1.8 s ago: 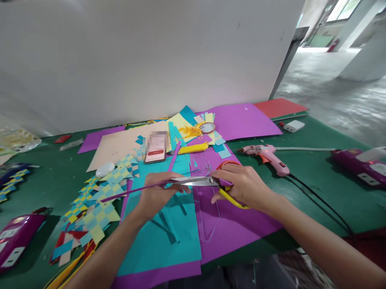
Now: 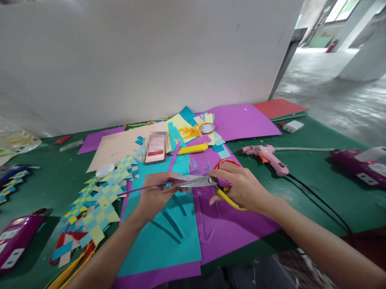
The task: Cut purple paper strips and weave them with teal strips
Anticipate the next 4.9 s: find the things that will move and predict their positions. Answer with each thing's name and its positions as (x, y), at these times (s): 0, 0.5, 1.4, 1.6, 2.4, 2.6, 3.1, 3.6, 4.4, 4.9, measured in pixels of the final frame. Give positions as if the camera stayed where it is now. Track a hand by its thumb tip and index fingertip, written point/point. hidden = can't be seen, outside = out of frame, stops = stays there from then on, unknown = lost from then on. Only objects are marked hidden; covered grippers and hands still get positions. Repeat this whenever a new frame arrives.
red and yellow scissors: (215, 181) (214, 181) (219, 174) (218, 174) (216, 176) stops
purple paper strip: (166, 184) (168, 177) (175, 172) (175, 173) (176, 175) stops
left hand: (186, 182)/(188, 187) (186, 181)/(187, 185) (178, 175)/(180, 174) (181, 175)/(184, 175) (183, 176)/(185, 177) (183, 175)/(185, 179) (183, 175)/(185, 179) (185, 175)/(188, 180) (178, 173)/(181, 174) (181, 174)/(183, 176)
right hand: (207, 198)/(210, 179) (208, 198)/(211, 178) (213, 195)/(215, 171) (213, 196)/(214, 172) (211, 194)/(214, 173) (210, 191)/(212, 174) stops

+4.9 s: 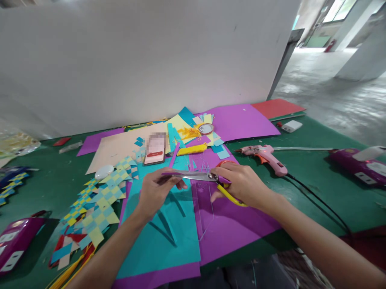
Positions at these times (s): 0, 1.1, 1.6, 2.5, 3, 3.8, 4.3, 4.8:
red and yellow scissors: (215, 177) (213, 180) (212, 181) (219, 173) (217, 191) stops
purple paper strip: (178, 174) (178, 177) (177, 180) (174, 212) (182, 203) (187, 190) (195, 192) (193, 193)
left hand: (180, 175)/(182, 177) (188, 178)/(189, 183) (192, 183)/(193, 186) (166, 160)/(165, 171) (167, 163)/(165, 175) (189, 177)/(186, 190) (196, 185)/(191, 198) (194, 183)/(188, 196)
right hand: (209, 198)/(212, 176) (207, 197)/(212, 178) (207, 195)/(211, 179) (219, 175)/(217, 161) (183, 197)/(195, 206) (194, 175)/(188, 177) (193, 174)/(194, 179) (190, 179)/(192, 183)

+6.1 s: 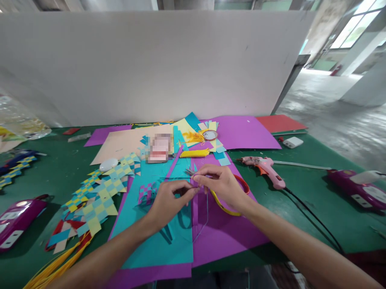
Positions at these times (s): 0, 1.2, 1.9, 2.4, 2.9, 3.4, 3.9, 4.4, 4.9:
purple paper strip: (195, 197) (208, 185) (209, 184) (210, 183) (186, 163) (181, 203) (176, 216) (174, 186) (178, 193)
purple and teal woven paper piece: (147, 194) (147, 194) (147, 194) (147, 194) (147, 194) (147, 194) (148, 203) stops
left hand: (196, 188)/(193, 198) (208, 205)/(197, 219) (207, 205)/(192, 213) (208, 203)/(194, 215) (165, 167)/(164, 180) (175, 170)/(171, 167) (175, 171)/(173, 164) (172, 163)/(172, 162) (169, 167)/(172, 159)
right hand: (193, 177)/(196, 183) (208, 159)/(208, 164) (211, 156)/(211, 163) (216, 152)/(217, 157) (214, 155)/(218, 164) (199, 179)/(202, 185) (197, 201)/(208, 205) (193, 177)/(201, 187) (193, 181)/(196, 184)

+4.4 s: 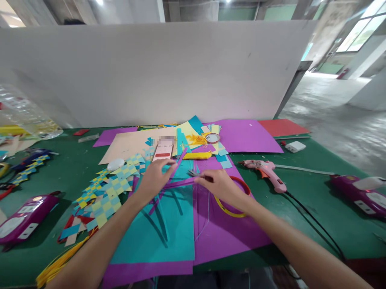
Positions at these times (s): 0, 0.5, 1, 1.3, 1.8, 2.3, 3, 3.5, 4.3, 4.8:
purple paper strip: (179, 184) (182, 191) (168, 179) stops
purple paper strip: (177, 166) (175, 165) (168, 148) (149, 140) (178, 166) (186, 183) (182, 174) (191, 181) (195, 197) (195, 198)
purple and teal woven paper piece: (154, 200) (153, 199) (153, 191) stops
left hand: (176, 164)/(176, 163) (172, 168)/(175, 160) (165, 154)/(162, 147) (161, 149)/(151, 143) (184, 170)/(179, 162) (171, 157)/(173, 160) (177, 160)/(177, 158) (187, 176)/(183, 194) (197, 192)/(185, 210) (198, 190)/(188, 206)
right hand: (195, 178)/(204, 187) (196, 181)/(199, 185) (191, 188)/(192, 187) (196, 181)/(193, 182) (193, 181)/(193, 183) (191, 191)/(198, 199) (193, 191)/(195, 199) (190, 185)/(202, 196) (192, 185)/(195, 184) (193, 183)/(200, 191)

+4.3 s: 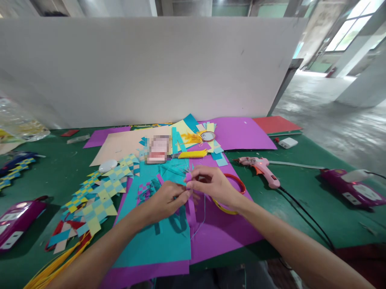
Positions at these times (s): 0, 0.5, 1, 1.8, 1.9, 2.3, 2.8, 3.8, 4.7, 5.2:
purple paper strip: (191, 197) (191, 198) (191, 198) (191, 199) (191, 199) (191, 199) (194, 196) (200, 185) (201, 188) (190, 179)
right hand: (186, 185)/(191, 184) (188, 182)/(195, 190) (187, 182)/(191, 187) (188, 182)/(190, 186) (189, 182)/(191, 187) (190, 180)/(193, 187) (195, 171)/(200, 179) (205, 159)/(204, 166) (202, 162)/(206, 170) (193, 178)/(197, 183)

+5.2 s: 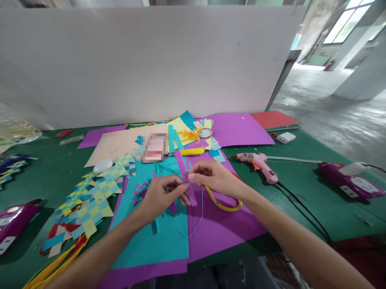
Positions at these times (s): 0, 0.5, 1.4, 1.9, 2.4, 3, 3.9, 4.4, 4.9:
purple paper strip: (185, 177) (184, 178) (193, 193) (193, 193) (193, 193) (197, 191) (198, 169) (176, 159) (161, 171)
left hand: (192, 185)/(188, 195) (191, 186)/(189, 195) (194, 202)/(186, 209) (195, 201)/(187, 210) (196, 201)/(186, 212) (200, 215)/(182, 223) (189, 187)/(181, 199) (166, 167)/(160, 179) (170, 167)/(163, 177)
right hand: (188, 177)/(193, 181) (189, 182)/(191, 185) (191, 176)/(201, 182) (191, 177)/(201, 184) (190, 178)/(198, 185) (197, 163)/(203, 173) (213, 146)/(214, 156) (196, 189)/(189, 192) (191, 189)/(191, 193)

